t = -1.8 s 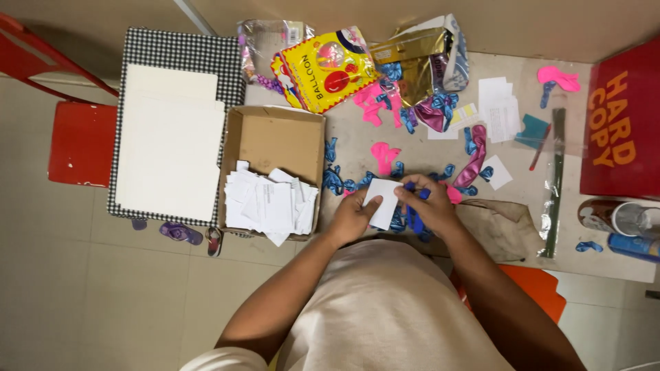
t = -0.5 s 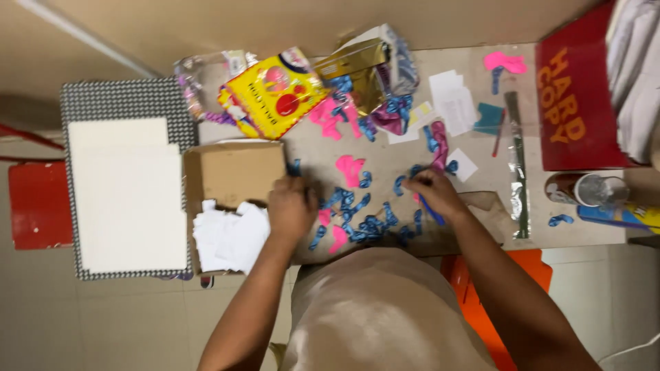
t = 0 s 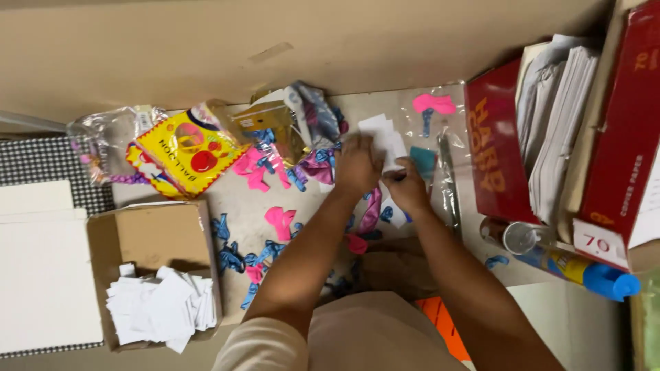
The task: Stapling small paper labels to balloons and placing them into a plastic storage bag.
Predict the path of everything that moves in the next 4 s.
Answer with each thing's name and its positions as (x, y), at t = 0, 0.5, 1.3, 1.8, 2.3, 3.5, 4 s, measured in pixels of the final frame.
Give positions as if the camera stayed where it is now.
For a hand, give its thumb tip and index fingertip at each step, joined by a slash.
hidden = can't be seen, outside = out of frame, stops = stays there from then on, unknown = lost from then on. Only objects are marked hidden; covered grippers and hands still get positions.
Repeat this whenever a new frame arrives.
blue stapler: (404, 206) (416, 168) (351, 277) (293, 303) (256, 311) (402, 224) (402, 212)
white paper labels: (386, 144) (400, 149) (326, 239) (256, 325) (242, 332) hidden hidden
left hand: (383, 157)/(371, 137) (396, 154)/(386, 128) (327, 234)/(335, 235) (254, 323)/(255, 313) (231, 345)/(232, 329) (376, 175)/(368, 154) (377, 167)/(374, 148)
right hand: (385, 178)/(394, 163) (397, 173)/(423, 141) (335, 249)/(331, 249) (292, 273)/(285, 283) (243, 292)/(253, 297) (390, 219)/(398, 214) (388, 216)/(404, 198)

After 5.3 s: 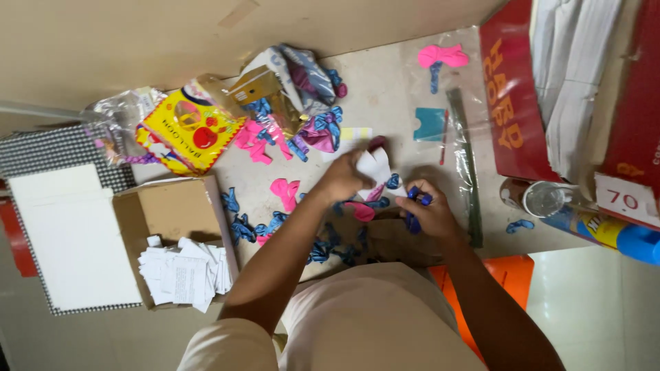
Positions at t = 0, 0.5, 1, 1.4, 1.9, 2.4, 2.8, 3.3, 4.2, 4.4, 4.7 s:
blue stapler: (416, 206) (353, 242) (305, 266) (303, 274) (329, 256) (320, 236) (296, 272) (278, 288) (338, 278) (339, 278) (334, 273)
white paper labels: (373, 167) (326, 215) (279, 254) (276, 259) (293, 253) (299, 248) (286, 274) (259, 314) (288, 259) (309, 250) (312, 257)
small white paper slip: (398, 190) (333, 236) (322, 244) (313, 250) (301, 258) (310, 259) (294, 283) hidden hidden hidden hidden
left hand: (371, 184)/(370, 159) (325, 239)/(330, 214) (273, 261)/(277, 250) (265, 253)/(288, 247) (286, 244)/(304, 239) (302, 247)/(310, 238) (287, 278)/(302, 261) (257, 321)/(279, 306) (286, 264)/(296, 268) (298, 258)/(301, 255) (300, 264)/(305, 265)
right hand: (400, 199)/(408, 195) (333, 236)/(340, 227) (289, 255)/(296, 244) (287, 259)/(295, 248) (306, 255)/(308, 240) (307, 251)/(309, 239) (290, 278)/(266, 254) (267, 302)/(267, 285) (327, 237)/(318, 257) (332, 230)/(318, 261) (324, 228)/(311, 253)

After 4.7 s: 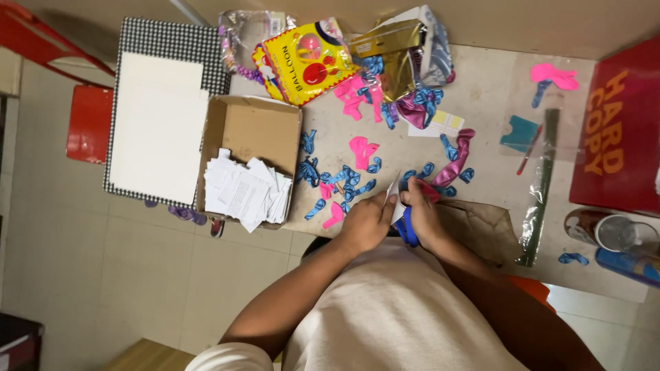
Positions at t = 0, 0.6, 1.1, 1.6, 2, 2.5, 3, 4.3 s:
blue stapler: (406, 227) (354, 225) (328, 222) (445, 215) (477, 163) hidden hidden (435, 151)
white paper labels: (395, 202) (340, 197) (249, 187) (254, 172) hidden hidden hidden hidden
paper label with yellow patches: (437, 124) (437, 124) (437, 124) (437, 124) (437, 124) (431, 108) (433, 107) (404, 153)
gold and silver foil balloon bag: (406, 52) (406, 52) (406, 52) (406, 52) (408, 45) (387, 37) (402, 37) (402, 37)
left hand: (393, 198)/(389, 205) (332, 199)/(330, 197) (251, 187)/(245, 196) (375, 166)/(386, 153) (413, 112)/(412, 107) (408, 104)/(424, 84) (414, 105)/(429, 94) (402, 143)/(403, 150)
right hand: (415, 180)/(388, 202) (355, 174)/(346, 192) (325, 184)/(320, 206) (425, 180)/(433, 181) (465, 163)/(473, 158) (439, 121)/(451, 100) (442, 119)/(447, 107) (413, 156)/(422, 149)

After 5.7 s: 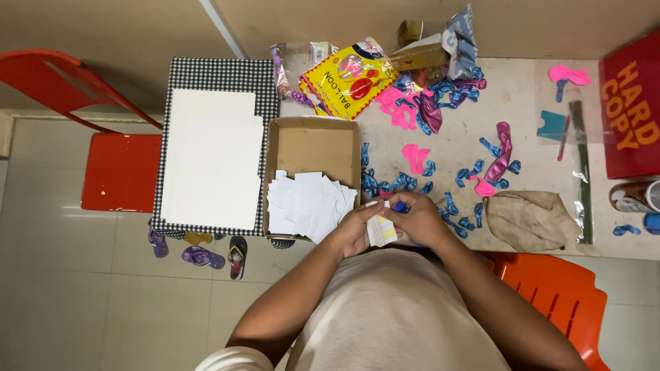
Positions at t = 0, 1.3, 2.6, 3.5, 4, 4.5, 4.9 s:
blue stapler: (400, 207) (483, 215) (418, 230) (431, 225) (463, 203) (493, 181) (501, 176)
paper label with yellow patches: (381, 228) (448, 222) (399, 211) (339, 208) (308, 206) stops
bunch of blue and pink balloons: (397, 187) (397, 187) (397, 187) (397, 187) (409, 204) (434, 165) (433, 168)
left hand: (379, 200)/(395, 204) (455, 221)/(461, 219) (400, 219)/(395, 206) (346, 185)/(332, 171) (398, 208)/(395, 186) (433, 161)/(432, 155) (427, 181)/(430, 163)
right hand: (384, 211)/(389, 209) (464, 210)/(458, 208) (405, 183)/(404, 208) (428, 186)/(417, 208) (479, 198)/(483, 195) (480, 184)/(481, 180) (489, 175)/(492, 171)

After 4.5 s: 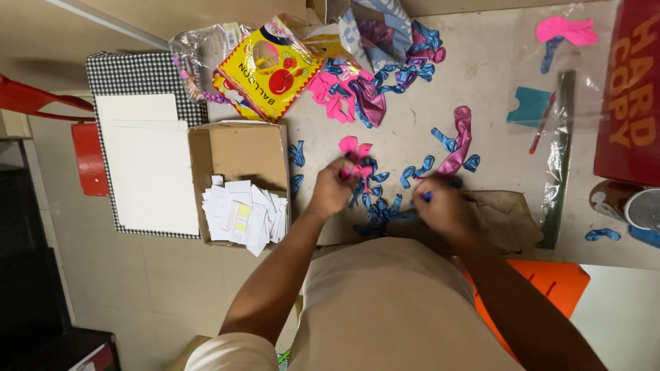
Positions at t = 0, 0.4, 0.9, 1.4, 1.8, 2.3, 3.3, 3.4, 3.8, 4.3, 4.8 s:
blue stapler: (427, 197) (434, 192) (391, 217) (375, 210) (383, 208) (393, 206) (506, 218) (505, 222) (518, 218) (518, 205) (491, 190)
clear plastic bag with pink balloon: (561, 56) (561, 56) (561, 56) (561, 56) (561, 56) (561, 56) (561, 56) (583, 66) (596, 63) (614, 50) (505, 85)
bunch of blue and pink balloons: (361, 180) (363, 181) (364, 163) (364, 163) (364, 163) (364, 163) (364, 163) (364, 163) (364, 163) (364, 163) (369, 167)
left hand: (358, 178)/(355, 172) (352, 199)/(355, 179) (327, 204)/(337, 194) (328, 210)/(338, 197) (331, 229)/(333, 215) (329, 215)/(331, 208) (536, 94)/(534, 84) (565, 81)/(581, 57) (566, 81)/(588, 55) (484, 145)/(489, 126) (423, 222)/(429, 191)
right hand: (412, 199)/(414, 195) (421, 191)/(425, 186) (383, 220)/(389, 213) (369, 211)/(376, 201) (371, 204)/(381, 197) (386, 204)/(391, 199) (509, 185)/(507, 185) (508, 186)/(500, 194) (518, 179)/(508, 188) (520, 168)/(513, 167) (491, 149)/(484, 141)

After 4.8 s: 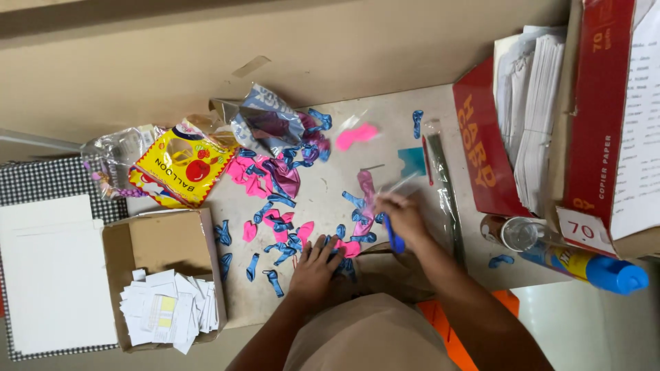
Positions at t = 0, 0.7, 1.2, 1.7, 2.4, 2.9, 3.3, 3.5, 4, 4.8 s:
blue stapler: (394, 236) (426, 221) (399, 222) (381, 237) (376, 238) (389, 245) (398, 253) (392, 258) (377, 270) (353, 288)
gold and silver foil balloon bag: (263, 122) (263, 122) (263, 122) (263, 122) (206, 144) (230, 154) stops
clear plastic bag with pink balloon: (371, 155) (437, 132) (373, 141) (329, 165) (349, 159) (359, 161) (375, 169) (388, 180) (338, 210) (316, 215)
small blue balloon: (321, 118) (321, 118) (321, 118) (321, 118) (321, 118) (321, 118) (305, 121) (314, 166) hidden hidden
bunch of blue and pink balloons: (289, 235) (296, 245) (298, 249) (300, 267) stops
bunch of purple and blue balloons: (291, 165) (291, 165) (291, 165) (291, 165) (284, 162) (326, 208) (316, 214) (325, 213) (298, 225) (279, 237)
bunch of pink balloons: (251, 174) (251, 174) (251, 174) (251, 174) (251, 174) (251, 174) (251, 174) (251, 174) (233, 183) (266, 210)
left hand: (342, 279)/(342, 249) (324, 281)/(325, 255) (311, 282)/(320, 263) (287, 229)/(284, 213) (253, 149)/(249, 159) (311, 200)/(309, 184) (318, 152)/(317, 124) (320, 200)/(320, 181) (266, 205)/(264, 193) (243, 207)/(242, 199)
right hand: (384, 201)/(380, 194) (432, 176)/(424, 179) (395, 191)/(389, 186) (355, 206)/(349, 204) (372, 206)/(371, 203) (387, 214)/(384, 211) (398, 222)/(394, 219) (401, 233)/(398, 230) (375, 251)/(373, 246) (350, 260)/(348, 255)

